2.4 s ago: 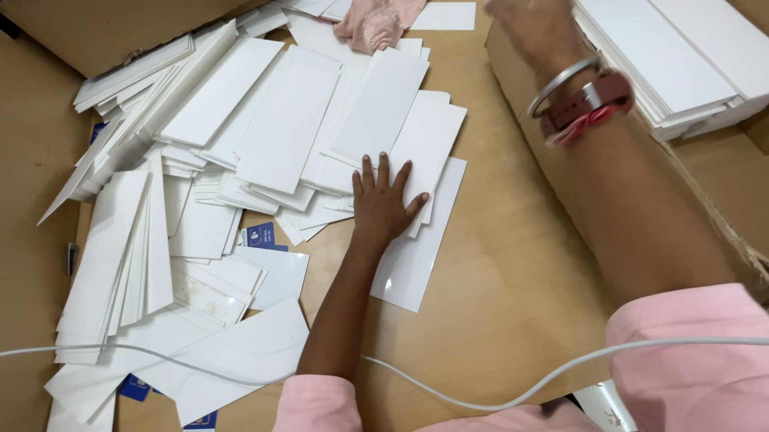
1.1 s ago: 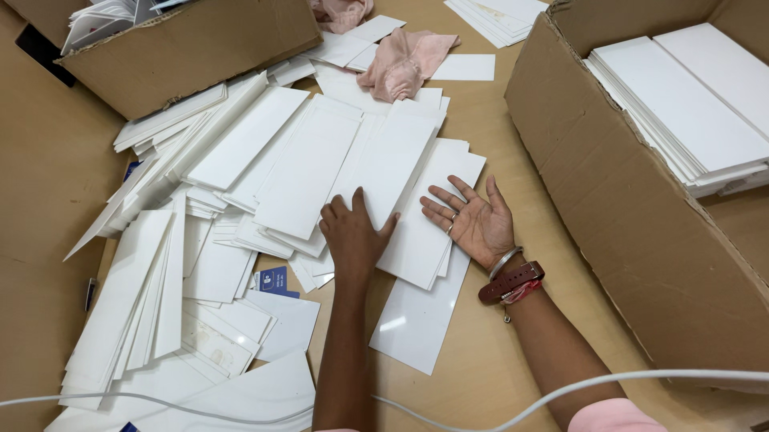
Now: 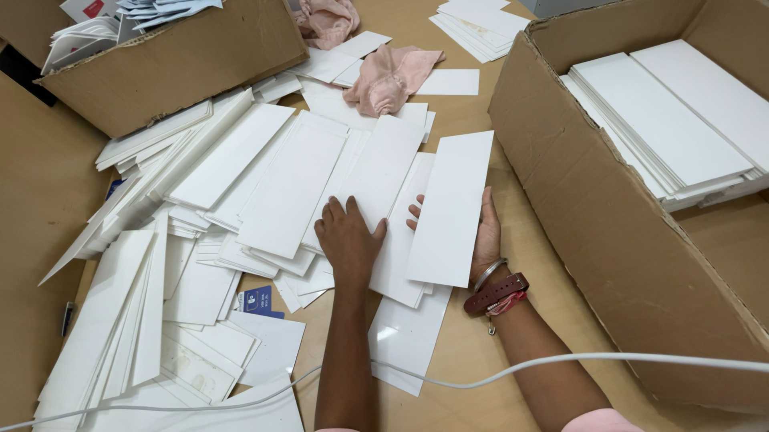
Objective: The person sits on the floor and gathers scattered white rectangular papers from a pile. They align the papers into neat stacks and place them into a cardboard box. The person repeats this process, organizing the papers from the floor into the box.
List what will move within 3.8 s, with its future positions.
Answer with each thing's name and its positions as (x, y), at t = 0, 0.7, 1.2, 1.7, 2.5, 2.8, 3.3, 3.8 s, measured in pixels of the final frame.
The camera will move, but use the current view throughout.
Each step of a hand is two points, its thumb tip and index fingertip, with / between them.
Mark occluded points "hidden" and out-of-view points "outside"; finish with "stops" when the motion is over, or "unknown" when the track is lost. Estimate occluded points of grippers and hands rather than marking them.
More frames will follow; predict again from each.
stack of white rectangular papers: (451, 209) (443, 212) (445, 213) (446, 199) (449, 223) (445, 224) (450, 217) (454, 213)
left hand: (385, 226)/(348, 202) (392, 219)/(352, 212) (384, 235)/(348, 233) (468, 250)/(426, 245) (384, 238)/(353, 221) (383, 219)/(345, 216) (423, 226)/(382, 208) (383, 228)/(349, 207)

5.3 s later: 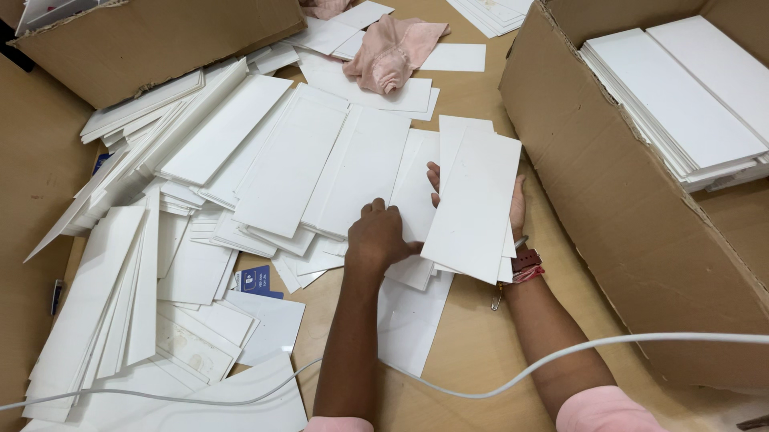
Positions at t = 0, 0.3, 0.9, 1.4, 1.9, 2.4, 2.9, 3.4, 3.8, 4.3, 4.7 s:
stack of white rectangular papers: (475, 202) (470, 200) (466, 204) (464, 206) (447, 203) (470, 204) (474, 212) (460, 211) (450, 208) stops
left hand: (422, 250)/(393, 223) (423, 244)/(402, 200) (410, 234)/(381, 191) (379, 204)/(334, 175) (340, 177)/(323, 180) (388, 198)/(365, 187) (423, 228)/(387, 190) (363, 205)/(317, 178) (349, 190)/(318, 181) (409, 197)/(399, 192) (373, 212)/(332, 179)
right hand: (526, 166)/(455, 147) (511, 161)/(453, 147) (508, 162)/(453, 147) (510, 164)/(451, 152) (501, 162)/(440, 155) (515, 163)/(455, 150) (536, 162)/(464, 145) (494, 162)/(448, 154) (487, 161)/(442, 157) (481, 166)/(444, 157) (481, 167)/(438, 157)

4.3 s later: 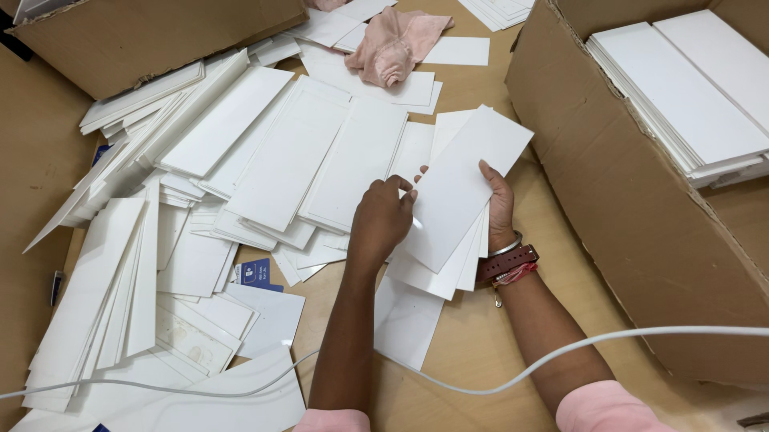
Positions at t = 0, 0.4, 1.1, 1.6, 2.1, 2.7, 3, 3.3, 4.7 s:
left hand: (412, 192)/(402, 187) (376, 207)/(336, 174) (444, 223)/(411, 187) (377, 213)/(342, 183) (400, 193)/(359, 172) (380, 211)/(342, 178) (380, 206)/(351, 181) (381, 198)/(346, 169) (399, 203)/(372, 197)
right hand: (485, 162)/(448, 152) (485, 162)/(441, 153) (503, 153)/(455, 143) (509, 154)/(446, 146) (507, 152)/(448, 145) (524, 157)/(453, 146) (503, 157)/(447, 149) (477, 165)/(433, 160) (500, 161)/(451, 149)

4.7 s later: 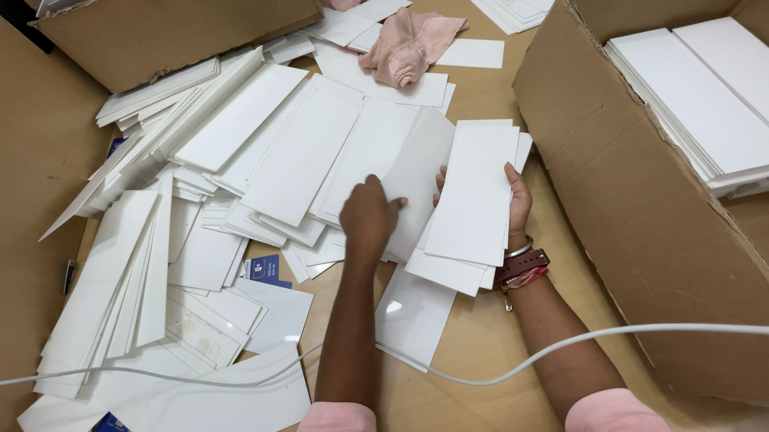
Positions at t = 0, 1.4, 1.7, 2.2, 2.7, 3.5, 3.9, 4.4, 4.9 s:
stack of white rectangular papers: (472, 202) (452, 198) (446, 198) (445, 197) (445, 198) (444, 198) (448, 196) (453, 196) (457, 187)
left hand: (406, 203)/(379, 196) (392, 222)/(355, 182) (382, 211)/(344, 174) (392, 212)/(348, 174) (373, 207)/(326, 180) (350, 181)/(338, 179) (364, 190)/(359, 181) (393, 180)/(375, 182) (464, 226)/(455, 219)
right hand: (509, 164)/(460, 151) (474, 184)/(453, 173) (473, 180)/(452, 167) (469, 179)/(447, 171) (472, 180)/(451, 171) (470, 178)/(449, 171) (472, 178)/(452, 169) (470, 177)/(452, 171) (495, 162)/(456, 160)

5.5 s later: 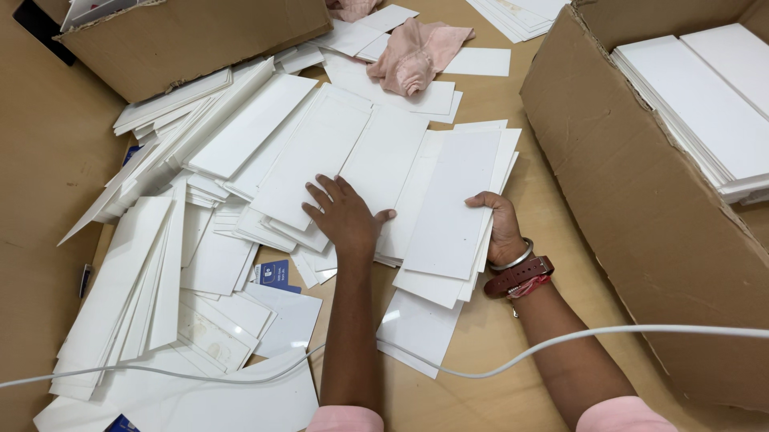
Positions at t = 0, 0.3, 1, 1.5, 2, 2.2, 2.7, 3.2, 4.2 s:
stack of white rectangular papers: (454, 206) (452, 207) (457, 202) (461, 196) (459, 195) (438, 182) (377, 207) (376, 239) (365, 268)
left hand: (393, 214)/(335, 180) (390, 215)/(332, 181) (460, 247)/(407, 209) (462, 266)/(419, 217) (456, 300)/(410, 223) (466, 313)/(376, 220) (420, 324)/(323, 238) (416, 330)/(340, 238) (416, 320)/(322, 219)
right hand: (471, 201)/(453, 187) (470, 199)/(453, 190) (472, 189)/(457, 184) (473, 208)/(456, 197) (464, 212)/(421, 191) (418, 232)/(394, 199) (367, 298)/(351, 240) (353, 286)/(357, 152) (352, 317)/(330, 229)

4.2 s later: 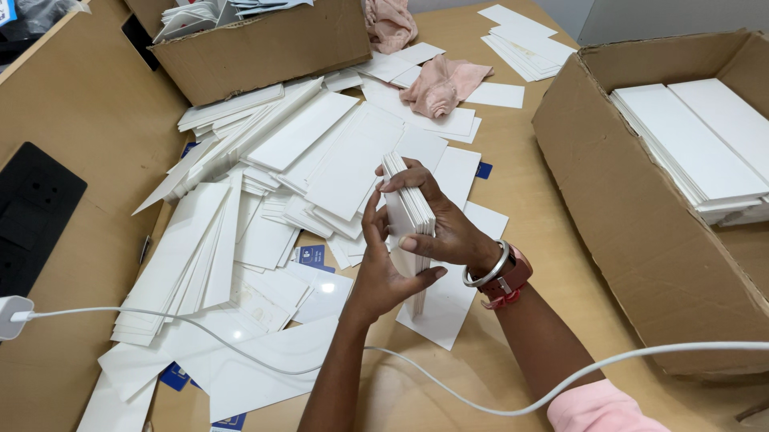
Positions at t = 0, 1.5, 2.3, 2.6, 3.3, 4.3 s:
stack of white rectangular papers: (408, 222) (654, 110) (615, 134) (612, 134) (622, 140) (611, 113)
left hand: (443, 272)/(374, 188) (650, 217)/(667, 200) (652, 215)/(659, 206) (652, 218)/(661, 206) (658, 216)/(668, 201) (389, 220)/(366, 197)
right hand: (402, 247)/(387, 187) (657, 149)/(699, 124) (625, 186)/(641, 160) (610, 187)/(634, 158) (653, 218)/(643, 153) (526, 153)/(515, 112)

